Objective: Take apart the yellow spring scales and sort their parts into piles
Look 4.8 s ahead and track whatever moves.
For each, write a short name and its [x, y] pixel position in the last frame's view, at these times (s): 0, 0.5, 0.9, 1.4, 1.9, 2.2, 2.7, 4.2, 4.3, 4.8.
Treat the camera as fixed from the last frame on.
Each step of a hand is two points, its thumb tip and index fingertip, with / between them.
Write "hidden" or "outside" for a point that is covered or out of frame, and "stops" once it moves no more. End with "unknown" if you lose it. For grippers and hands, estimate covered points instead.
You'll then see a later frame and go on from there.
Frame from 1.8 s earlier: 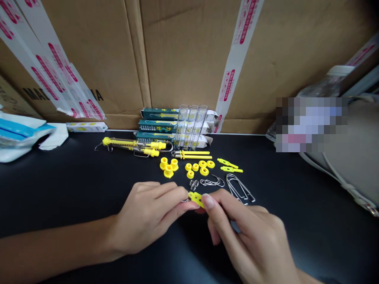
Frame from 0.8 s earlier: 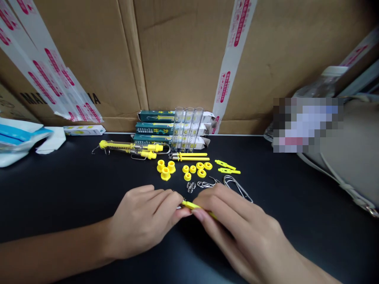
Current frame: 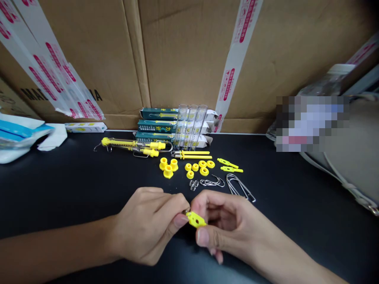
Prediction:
flat yellow slotted stem: [197, 220] [199, 218] [193, 204] [198, 197] [227, 155] [225, 152] [234, 160] [223, 160] stops
yellow rod with spring: [184, 206] [184, 208] [182, 197] [184, 196] [180, 200] [178, 201] [174, 204] [180, 197] [178, 197] [173, 206]
left hand: [185, 218]/[182, 226] [182, 213]/[189, 221] [184, 191]/[180, 219] [184, 187]/[175, 214] [182, 184]/[175, 209] [185, 189]/[179, 212] [190, 204]/[184, 215] [180, 194]/[186, 216] [177, 190]/[187, 212] [180, 184]/[187, 191]
right hand: [185, 244]/[195, 226] [190, 236]/[195, 231] [188, 201]/[186, 215] [198, 196]/[199, 215] [225, 159]/[217, 156] [226, 154]/[221, 149] [230, 160]/[228, 161] [227, 161]/[222, 156] [226, 156]/[221, 153] [175, 215]/[170, 209]

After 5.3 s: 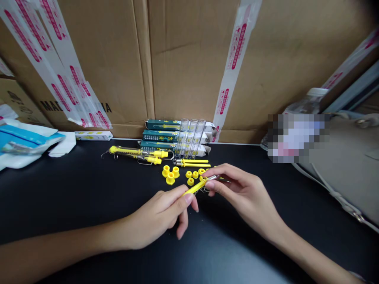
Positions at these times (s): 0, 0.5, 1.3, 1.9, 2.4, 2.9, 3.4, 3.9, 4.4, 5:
yellow rod with spring: [196, 188] [214, 165] [188, 164] [190, 170] stops
bunch of yellow flanged caps: [171, 174] [171, 174] [171, 174] [171, 174] [171, 174] [173, 177] [165, 179] [152, 175] [148, 175] [148, 175]
left hand: [194, 193]/[196, 213] [191, 192]/[184, 221] [192, 202]/[184, 231] [192, 205]/[183, 234] [164, 181]/[167, 185] [176, 186]/[184, 165] [165, 185]/[176, 171] [152, 180]/[161, 166] [162, 211]/[183, 186] [198, 261]/[183, 195]
right hand: [206, 183]/[203, 180] [234, 156]/[233, 142] [188, 158]/[183, 158] [206, 156]/[198, 157] [220, 164]/[213, 164] [204, 181]/[193, 179] [214, 175]/[207, 174] [207, 179]/[199, 177] [212, 172]/[199, 167] [201, 199]/[191, 195]

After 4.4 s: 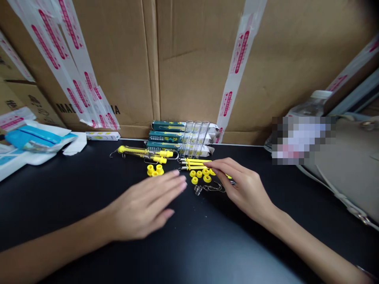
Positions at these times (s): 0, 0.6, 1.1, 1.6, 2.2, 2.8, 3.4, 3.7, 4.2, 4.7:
bunch of yellow flanged caps: [155, 170] [155, 170] [155, 170] [155, 170] [155, 173] [155, 174] [155, 173] [156, 174] [162, 175] [162, 175]
bunch of small yellow bushings: [195, 177] [195, 177] [195, 177] [195, 177] [194, 176] [190, 176] [178, 175] stops
left hand: [169, 206]/[189, 182] [202, 252]/[188, 192] outside/[254, 255] outside [158, 177]/[160, 167] [156, 177]/[158, 172] [161, 185]/[165, 162] [159, 186]/[165, 164] [166, 185]/[171, 166] [164, 189]/[169, 164]
right hand: [216, 171]/[203, 166] [205, 196]/[196, 191] [207, 189]/[197, 188] [210, 178]/[201, 175] [196, 179]/[191, 173] [194, 178]/[189, 175] [178, 183]/[174, 170] [173, 183]/[172, 170] [172, 184]/[171, 172] [210, 175]/[205, 168]

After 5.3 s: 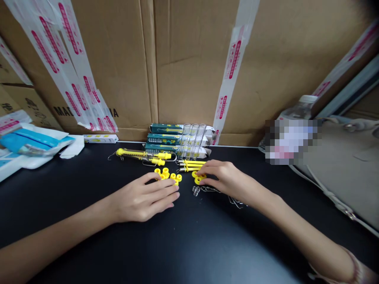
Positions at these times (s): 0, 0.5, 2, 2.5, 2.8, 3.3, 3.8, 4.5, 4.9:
flat yellow slotted stem: hidden hidden [223, 169] [227, 177] stops
flat yellow slotted stem: hidden hidden [223, 173] [229, 182] stops
flat yellow slotted stem: hidden hidden [226, 177] [231, 186] stops
left hand: [172, 203]/[180, 198] [172, 205]/[179, 202] [196, 198]/[203, 195] [195, 201]/[203, 197] [195, 201]/[202, 196] [194, 197]/[200, 197] [196, 198]/[201, 198] [192, 197]/[202, 196] [190, 196]/[203, 193]
right hand: [199, 181]/[195, 177] [199, 179]/[193, 176] [221, 171]/[217, 169] [226, 178]/[221, 177] [227, 175]/[221, 174] [225, 172]/[221, 171] [226, 171]/[222, 170] [226, 169]/[221, 171] [225, 171]/[219, 172]

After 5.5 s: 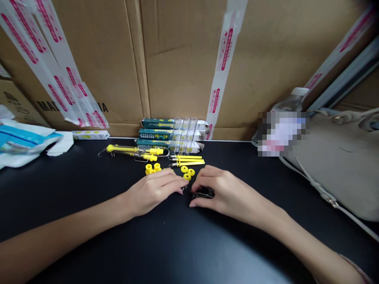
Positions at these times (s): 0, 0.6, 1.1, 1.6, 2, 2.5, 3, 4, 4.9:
yellow spring scale: [136, 150] [136, 150] [136, 150] [136, 150] [134, 150] [136, 151] [155, 191] [152, 196] [153, 210]
left hand: [178, 189]/[190, 185] [168, 195]/[175, 193] [170, 192]/[174, 191] [162, 182]/[165, 180] [140, 156]/[143, 145] [137, 153]/[141, 145] [162, 195]/[164, 185] [177, 231]/[177, 180] [171, 215]/[165, 208]
right hand: [191, 204]/[192, 194] [196, 187]/[189, 187] [195, 188]/[179, 174] [197, 185]/[182, 173] [197, 184]/[185, 175] [191, 180]/[189, 153] [177, 207]/[173, 193] [189, 210]/[192, 228] [188, 223]/[187, 217]

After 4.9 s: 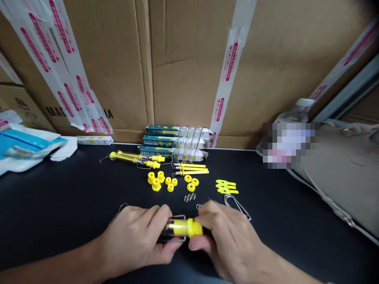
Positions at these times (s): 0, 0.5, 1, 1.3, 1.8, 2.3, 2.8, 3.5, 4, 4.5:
yellow spring scale: [158, 225] [158, 217] [153, 222] [154, 223] [160, 223] [159, 227] [158, 226] [157, 224] [155, 219] [156, 220]
left hand: [176, 231]/[169, 222] [173, 223]/[165, 218] [172, 223]/[163, 219] [174, 224]/[166, 219] [180, 225]/[170, 219] [178, 228]/[169, 221] [177, 226]/[170, 218] [177, 227]/[170, 219] [175, 221]/[168, 215] [176, 223]/[168, 217]
right hand: [196, 243]/[194, 235] [201, 223]/[196, 230] [192, 217]/[197, 225] [196, 236]/[197, 221] [204, 226]/[195, 214] [203, 237]/[195, 221] [201, 242]/[192, 224] [203, 223]/[202, 227] [199, 222]/[196, 213] [200, 223]/[198, 218]

